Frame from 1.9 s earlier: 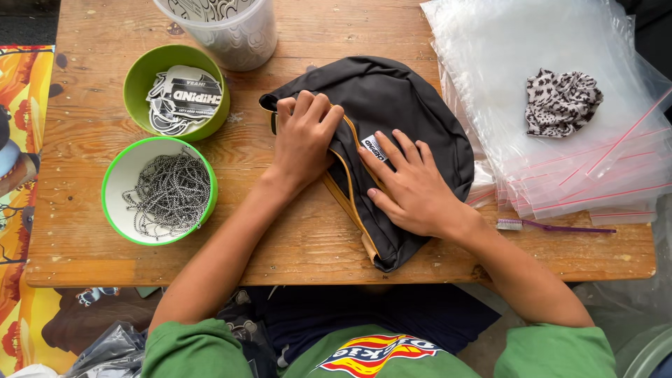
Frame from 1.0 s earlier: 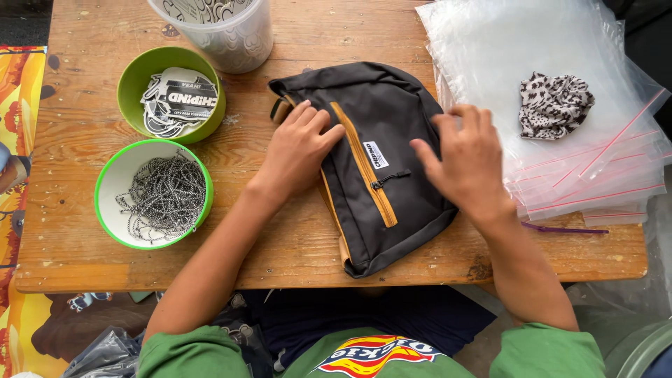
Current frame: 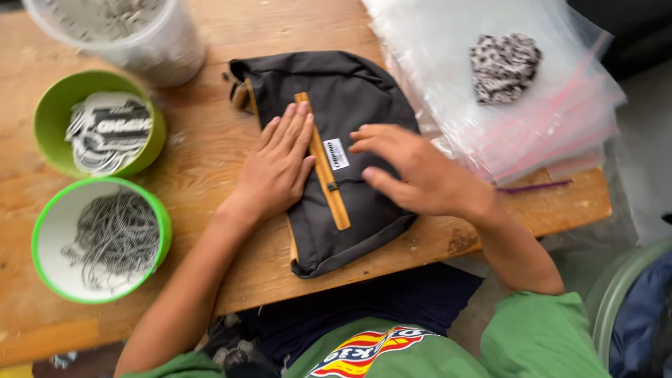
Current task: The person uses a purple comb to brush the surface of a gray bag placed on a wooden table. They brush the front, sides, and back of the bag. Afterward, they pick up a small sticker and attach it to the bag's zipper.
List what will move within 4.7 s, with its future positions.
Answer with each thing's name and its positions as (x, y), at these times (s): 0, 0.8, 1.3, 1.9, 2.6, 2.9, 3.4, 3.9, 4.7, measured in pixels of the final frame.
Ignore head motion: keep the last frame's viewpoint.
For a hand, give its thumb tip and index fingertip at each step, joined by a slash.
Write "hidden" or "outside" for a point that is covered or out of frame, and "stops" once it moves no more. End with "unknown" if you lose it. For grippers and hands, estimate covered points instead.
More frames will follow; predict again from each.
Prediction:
purple toothbrush: (519, 189) (490, 200) (398, 102) (432, 127) (430, 174) (429, 115) (440, 178) (395, 276) (357, 219)
left hand: (314, 157)/(312, 116) (327, 165)/(323, 126) (334, 178)/(328, 134) (334, 179)/(331, 136) (336, 179)/(332, 136) (335, 181)/(335, 139) (336, 179)/(334, 138) (336, 180)/(332, 139) (330, 176)/(329, 139)
right hand: (364, 175)/(354, 150) (483, 216)/(495, 195) (407, 112)/(393, 102) (444, 132)/(433, 126) (438, 182)/(426, 175) (439, 119)/(431, 114) (446, 190)/(443, 184) (402, 275)/(399, 274) (371, 240)/(355, 235)

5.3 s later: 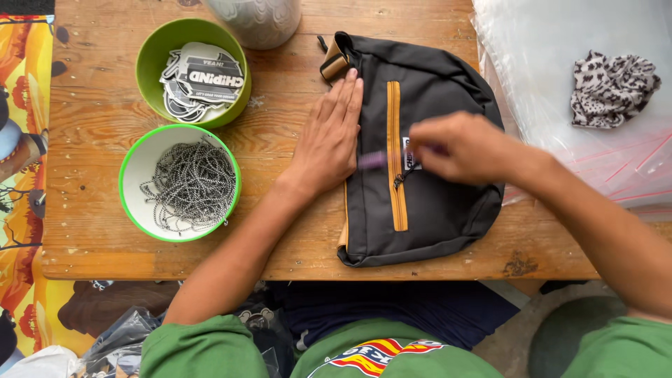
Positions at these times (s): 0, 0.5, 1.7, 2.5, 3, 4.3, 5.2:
dark gray bag with tan zipper: (420, 153) (420, 153) (401, 172) (401, 179) (399, 178) (416, 165) (411, 171)
purple toothbrush: (414, 152) (441, 34) (427, 52) (541, 140) (534, 180) (528, 244) (537, 231)
left hand: (354, 129)/(361, 83) (354, 130)/(361, 81) (391, 118)/(404, 84) (389, 123)/(406, 72) (438, 141)/(455, 108) (425, 235)/(414, 227) (418, 281)/(420, 219)
right hand: (422, 153)/(424, 159) (448, 40)/(451, 38) (417, 64)/(423, 64) (523, 137)/(521, 135) (527, 175)/(520, 170) (530, 252)/(530, 247) (536, 229)/(536, 229)

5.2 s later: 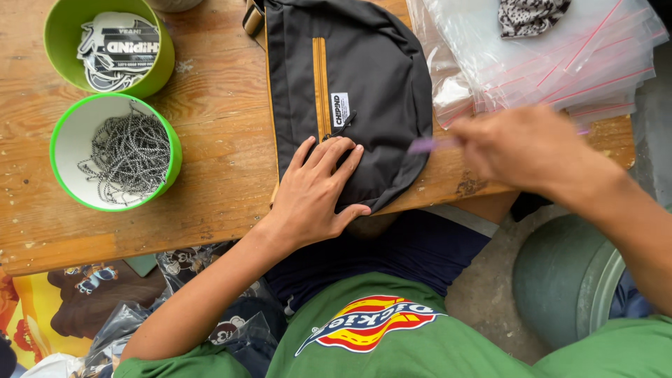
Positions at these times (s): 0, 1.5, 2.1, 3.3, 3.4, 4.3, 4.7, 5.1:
dark gray bag with tan zipper: (346, 105) (356, 94) stops
purple toothbrush: (472, 140) (394, 154) (345, 110) (378, 213) (382, 161) outside (441, 23) (466, 161)
left hand: (370, 210)/(360, 149) (321, 176)/(302, 121) (289, 162)/(268, 115) (279, 121)/(282, 69) (288, 120)/(290, 66) (330, 107)/(337, 71) (333, 106)/(339, 68) (332, 107)/(343, 68)
right hand: (471, 138)/(472, 139) (399, 160)/(394, 151) (340, 122)/(335, 114) (381, 219)/(376, 213) (385, 169)/(387, 164) outside (426, 29)/(428, 23) (468, 167)/(476, 167)

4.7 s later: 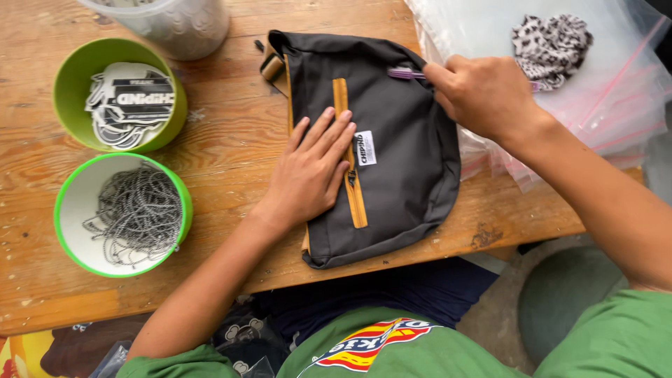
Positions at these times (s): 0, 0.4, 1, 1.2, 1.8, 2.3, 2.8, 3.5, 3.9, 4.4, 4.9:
dark gray bag with tan zipper: (372, 148) (372, 148) (372, 148) (372, 148) (372, 148) (372, 148) (372, 148) (372, 148) (379, 166) (378, 109) (363, 134)
purple toothbrush: (457, 80) (482, 220) (490, 212) (481, 228) (477, 198) (376, 250) (359, 129) (443, 186) (519, 153) outside (445, 70)
left hand: (348, 162)/(355, 125) (347, 162)/(359, 125) (351, 165)/(362, 129) (351, 165)/(360, 128) (349, 166)/(357, 130) (305, 161)/(334, 116) (293, 146)/(292, 113) (294, 153)/(326, 129) (284, 142)/(324, 141) (311, 121)/(316, 101) (304, 133)/(279, 148)
right hand: (440, 84)/(443, 80) (484, 227)/(493, 226) (484, 219)/(490, 210) (478, 233)/(488, 234) (477, 201)/(487, 205) (375, 259)/(376, 258) (346, 130)/(353, 131) (465, 200)/(429, 183) (480, 134)/(494, 120) outside (420, 84)/(437, 59)

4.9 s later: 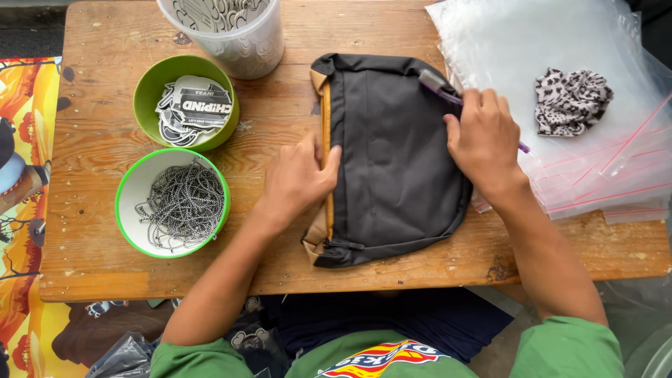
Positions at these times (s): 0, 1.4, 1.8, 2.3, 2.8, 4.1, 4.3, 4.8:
purple toothbrush: (472, 110) (379, 112) (379, 90) (406, 245) (473, 233) (483, 118) (451, 114) (444, 89)
left hand: (339, 152)/(315, 163) (332, 165)/(325, 126) (332, 165)/(326, 128) (331, 164)/(329, 131) (382, 199)/(378, 148) (380, 204)/(382, 151) stops
right hand: (448, 121)/(465, 100) (379, 120)/(370, 116) (373, 92)/(382, 94) (408, 253)/(401, 253) (483, 241)/(460, 236) (490, 121)/(477, 120) (458, 122)/(446, 117) (445, 94)/(437, 92)

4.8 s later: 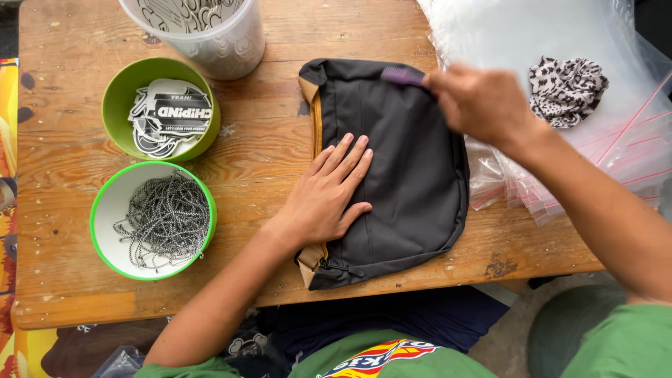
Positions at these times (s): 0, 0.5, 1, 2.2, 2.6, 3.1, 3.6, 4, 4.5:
purple toothbrush: (436, 85) (411, 75) (415, 85) (409, 249) (468, 116) (384, 96) (474, 122) (506, 231) (436, 282)
left hand: (369, 207)/(372, 153) (370, 208)/(371, 153) (370, 208)/(371, 155) (365, 182)/(365, 139) (367, 195)/(370, 151) stops
right hand: (437, 90)/(429, 88) (416, 77)/(408, 77) (416, 89)/(405, 84) (412, 254)/(405, 257) (473, 124)/(468, 122) (384, 99)/(378, 96) (481, 132)/(474, 127) (514, 245)/(500, 225) (443, 294)/(427, 278)

